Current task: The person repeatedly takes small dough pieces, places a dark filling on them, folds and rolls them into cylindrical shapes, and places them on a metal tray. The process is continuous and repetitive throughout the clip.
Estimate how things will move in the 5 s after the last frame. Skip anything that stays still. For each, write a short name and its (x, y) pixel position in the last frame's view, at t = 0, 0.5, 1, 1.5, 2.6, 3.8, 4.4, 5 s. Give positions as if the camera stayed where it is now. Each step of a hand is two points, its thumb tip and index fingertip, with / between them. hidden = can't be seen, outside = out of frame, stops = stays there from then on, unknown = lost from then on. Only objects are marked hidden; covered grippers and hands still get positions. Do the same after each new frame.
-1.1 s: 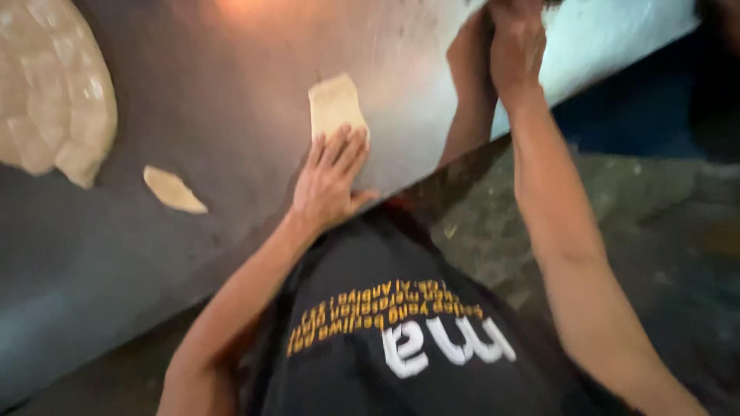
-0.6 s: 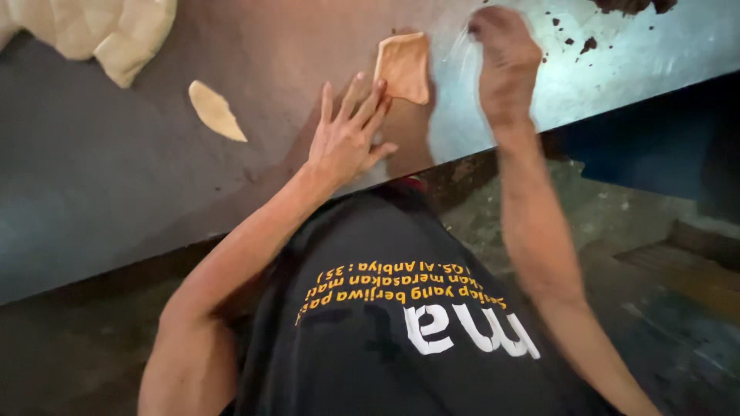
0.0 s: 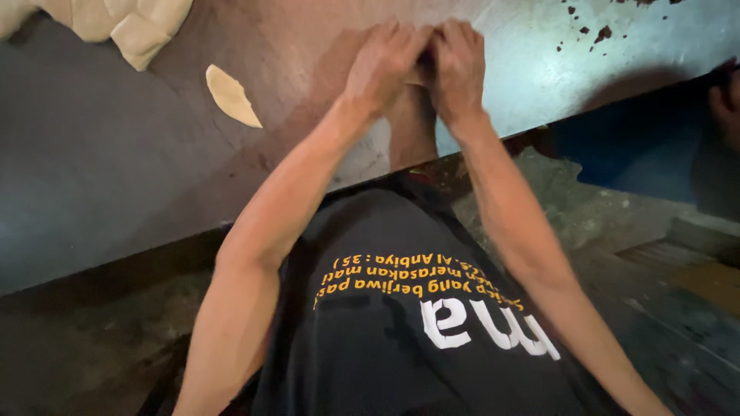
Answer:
small pale dough piece: (416, 72) (407, 63) (413, 83) hidden (398, 48) outside outside hidden
small pale dough piece: hidden hidden hidden hidden hidden hidden outside (244, 24)
left hand: (408, 64)/(430, 23) (408, 128)/(410, 88) (408, 149)/(411, 110) (394, 106)/(389, 96) (362, 84)/(339, 50) (343, 61)/(312, 27) outside unknown
right hand: (421, 54)/(423, 36) (421, 88)/(419, 62) (425, 108)/(417, 92) (384, 55)/(370, 26) outside outside (402, 61)/(397, 31) (391, 30)/(385, 6)

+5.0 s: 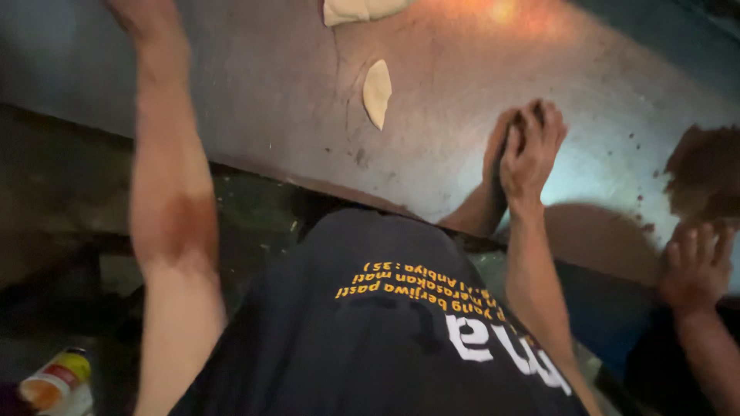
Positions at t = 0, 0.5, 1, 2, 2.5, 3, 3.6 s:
small pale dough piece: (413, 45) (467, 176) (494, 156) (593, 149) (493, 152) (512, 155) (512, 160)
pinch of dark filling: hidden hidden hidden hidden hidden (628, 202) (529, 144)
right hand: (513, 125)/(522, 107) (653, 184)/(618, 175) (542, 151)/(513, 144) (586, 190)/(598, 180) unknown

